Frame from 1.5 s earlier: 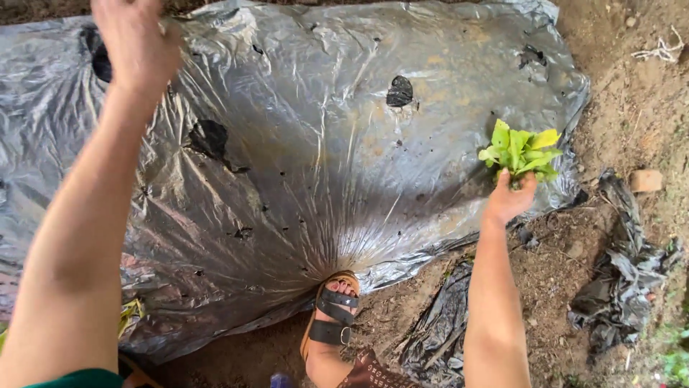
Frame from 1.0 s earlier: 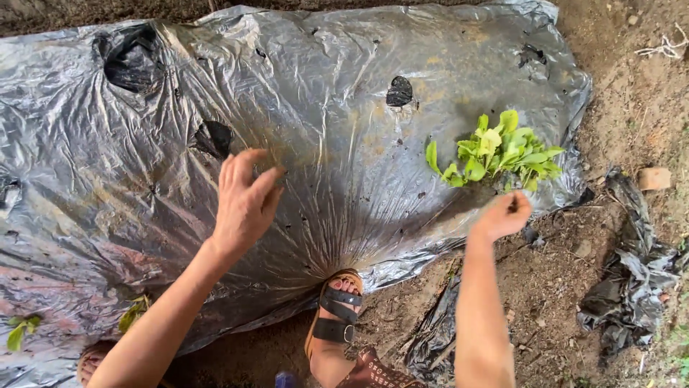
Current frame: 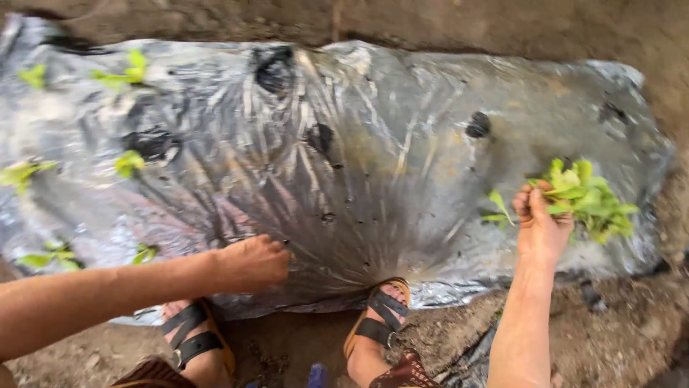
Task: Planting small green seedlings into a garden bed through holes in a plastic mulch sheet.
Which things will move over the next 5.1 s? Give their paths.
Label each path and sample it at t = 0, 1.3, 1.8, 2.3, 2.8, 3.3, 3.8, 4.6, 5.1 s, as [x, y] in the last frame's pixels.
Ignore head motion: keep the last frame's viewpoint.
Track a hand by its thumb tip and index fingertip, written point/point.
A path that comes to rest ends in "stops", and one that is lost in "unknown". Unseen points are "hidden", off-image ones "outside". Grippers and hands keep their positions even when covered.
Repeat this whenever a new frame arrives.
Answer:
single green seedling: [560, 192] [225, 126] [224, 128] [224, 128] [224, 131] [223, 133] [223, 134] [227, 136] [227, 150]
left hand: [274, 277]/[274, 272] [233, 199]/[226, 176] [236, 200]/[230, 175] [238, 200]/[230, 176] [237, 201]/[228, 175] [241, 207]/[228, 178] [249, 204]/[226, 180] [215, 183]/[214, 179] [191, 166]/[190, 168]
right hand: [534, 189]/[539, 186] [218, 133]/[210, 138] [218, 134]/[210, 140] [217, 135]/[209, 142] [215, 139]/[209, 144] [215, 141]/[210, 146] [215, 142]/[211, 143] [216, 144]/[213, 143] [218, 161]/[219, 152]

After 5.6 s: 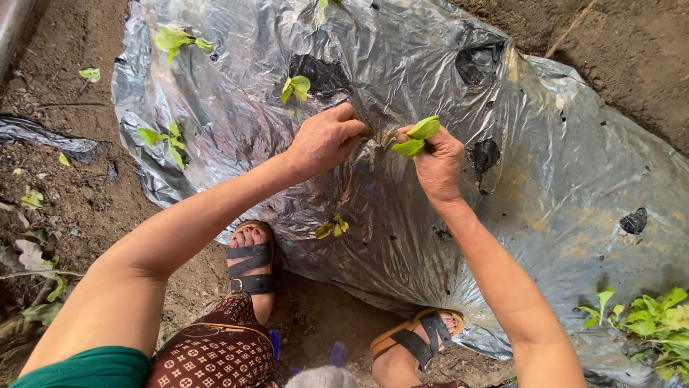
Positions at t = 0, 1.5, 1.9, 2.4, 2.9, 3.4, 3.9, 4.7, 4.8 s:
single green seedling: [415, 137] [441, 135] [430, 140] [383, 146] [394, 143] [390, 142] [384, 142] [377, 139] [378, 139]
left hand: [363, 134]/[363, 135] [376, 142]/[384, 140] [377, 130]/[381, 129] [366, 135]/[368, 132] [380, 150]/[372, 143] [384, 145]/[379, 140] [381, 141]/[379, 138] [373, 136]/[375, 133] [373, 137]/[377, 134]
right hand: [398, 134]/[403, 132] [422, 135]/[428, 131] [408, 137]/[414, 134] [380, 142]/[383, 141] [381, 151]/[388, 150] [384, 148]/[393, 143] stops

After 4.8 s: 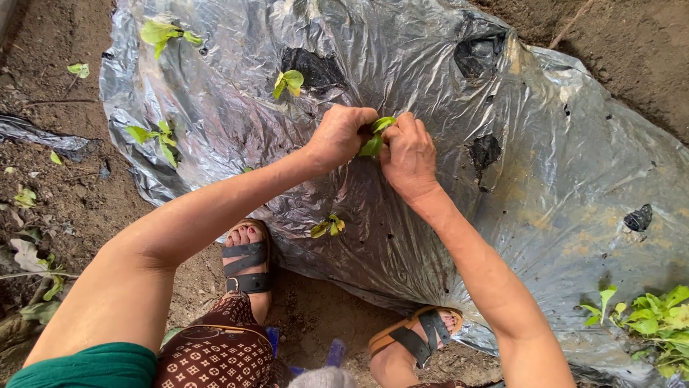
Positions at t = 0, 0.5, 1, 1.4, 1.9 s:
single green seedling: [376, 137] [382, 141] [389, 150] [386, 159] [384, 152]
left hand: [371, 135]/[374, 131] [374, 141]/[378, 136] [379, 148]/[371, 147] [373, 152]/[369, 150] [378, 147]/[364, 146]

